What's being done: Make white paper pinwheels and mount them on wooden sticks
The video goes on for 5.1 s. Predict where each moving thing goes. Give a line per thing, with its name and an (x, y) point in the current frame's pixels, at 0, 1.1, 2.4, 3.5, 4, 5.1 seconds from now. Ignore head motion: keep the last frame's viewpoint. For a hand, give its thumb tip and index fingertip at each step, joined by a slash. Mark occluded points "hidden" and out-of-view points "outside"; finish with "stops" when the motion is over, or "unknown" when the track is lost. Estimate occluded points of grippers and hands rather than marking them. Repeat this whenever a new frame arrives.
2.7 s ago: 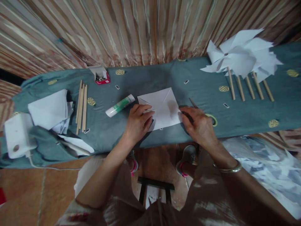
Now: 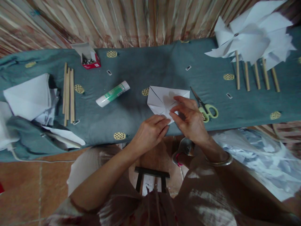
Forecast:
white paper pinwheel: (168, 107) (167, 107) (162, 103) (169, 111) (171, 111) (172, 111)
left hand: (168, 127)/(171, 123) (168, 128)/(171, 124) (170, 121)/(168, 122) (171, 130)/(169, 128) stops
right hand: (172, 113)/(170, 113) (186, 102)/(179, 90) (186, 110)/(179, 108) (187, 119)/(173, 115) (195, 128)/(181, 128) (183, 125)/(183, 125)

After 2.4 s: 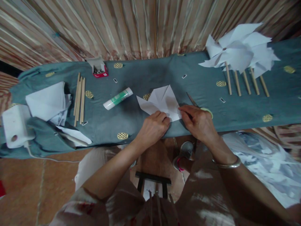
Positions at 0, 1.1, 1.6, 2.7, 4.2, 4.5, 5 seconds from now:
white paper pinwheel: (161, 107) (168, 113) (169, 113) (170, 113) (168, 112) stops
left hand: (169, 123)/(167, 123) (169, 131)/(168, 129) (169, 130)/(168, 129) (168, 131)/(167, 131) (167, 129)/(169, 128) stops
right hand: (183, 113)/(176, 111) (184, 121)/(172, 117) (192, 129)/(179, 129) (180, 126)/(180, 126) (171, 114)/(170, 116) stops

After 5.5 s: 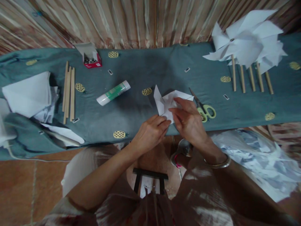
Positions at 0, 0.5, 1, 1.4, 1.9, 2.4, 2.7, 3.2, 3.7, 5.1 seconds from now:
white paper pinwheel: (169, 108) (169, 107) (169, 107) (164, 104) (161, 108) (160, 108) (160, 108) (164, 110) (163, 111) (162, 109)
left hand: (167, 127)/(169, 125) (166, 127)/(171, 124) (161, 121)/(164, 118) (153, 114)/(158, 111) (159, 118)/(162, 113) (168, 127)/(166, 126) (167, 126)/(166, 125) (167, 130)/(167, 129) (166, 130)/(169, 125) (165, 128)/(166, 126)
right hand: (174, 114)/(166, 112) (172, 119)/(161, 110) (191, 104)/(186, 91) (184, 105)/(181, 95) (185, 109)/(178, 108) (184, 114)/(177, 113) (184, 115)/(178, 112) (177, 123)/(175, 121) (170, 115)/(168, 115) (168, 116)/(160, 113)

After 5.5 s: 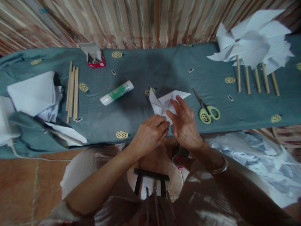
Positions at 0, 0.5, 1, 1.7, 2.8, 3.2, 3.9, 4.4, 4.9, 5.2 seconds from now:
right hand: (172, 118)/(161, 112) (181, 115)/(168, 109) (170, 118)/(158, 111) (175, 119)/(169, 114) (172, 119)/(169, 117) (173, 119)/(167, 117) (173, 119)/(168, 111) (173, 119)/(163, 110) (171, 119)/(162, 113) (172, 120)/(165, 112)

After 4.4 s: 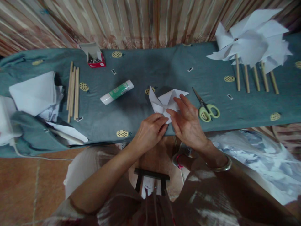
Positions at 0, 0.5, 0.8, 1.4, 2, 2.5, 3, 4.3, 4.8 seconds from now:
left hand: (167, 125)/(170, 121) (166, 125)/(170, 121) (166, 125)/(169, 121) (166, 125)/(169, 121) (166, 124)/(169, 121) (166, 124)/(169, 122) (156, 119)/(157, 117) (167, 112)/(164, 110) (169, 113)/(167, 111)
right hand: (173, 118)/(163, 109) (171, 118)/(162, 112) (171, 119)/(165, 111) (172, 118)/(161, 111) (176, 118)/(166, 109) (174, 122)/(161, 115) (173, 122)/(164, 118) (178, 130)/(171, 121) (177, 121)/(177, 123)

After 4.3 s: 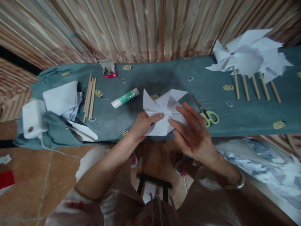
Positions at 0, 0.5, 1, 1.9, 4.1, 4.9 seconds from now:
white paper pinwheel: (165, 114) (167, 114) (170, 116) (172, 115) (121, 87) (120, 90)
left hand: (166, 116)/(165, 113) (169, 116)/(167, 115) (171, 118)/(169, 115) (172, 117)/(169, 116) (116, 90)/(118, 87) (116, 90)/(119, 86)
right hand: (176, 131)/(168, 122) (175, 124)/(176, 125) (176, 121)/(176, 123) (175, 121)/(176, 125) unknown

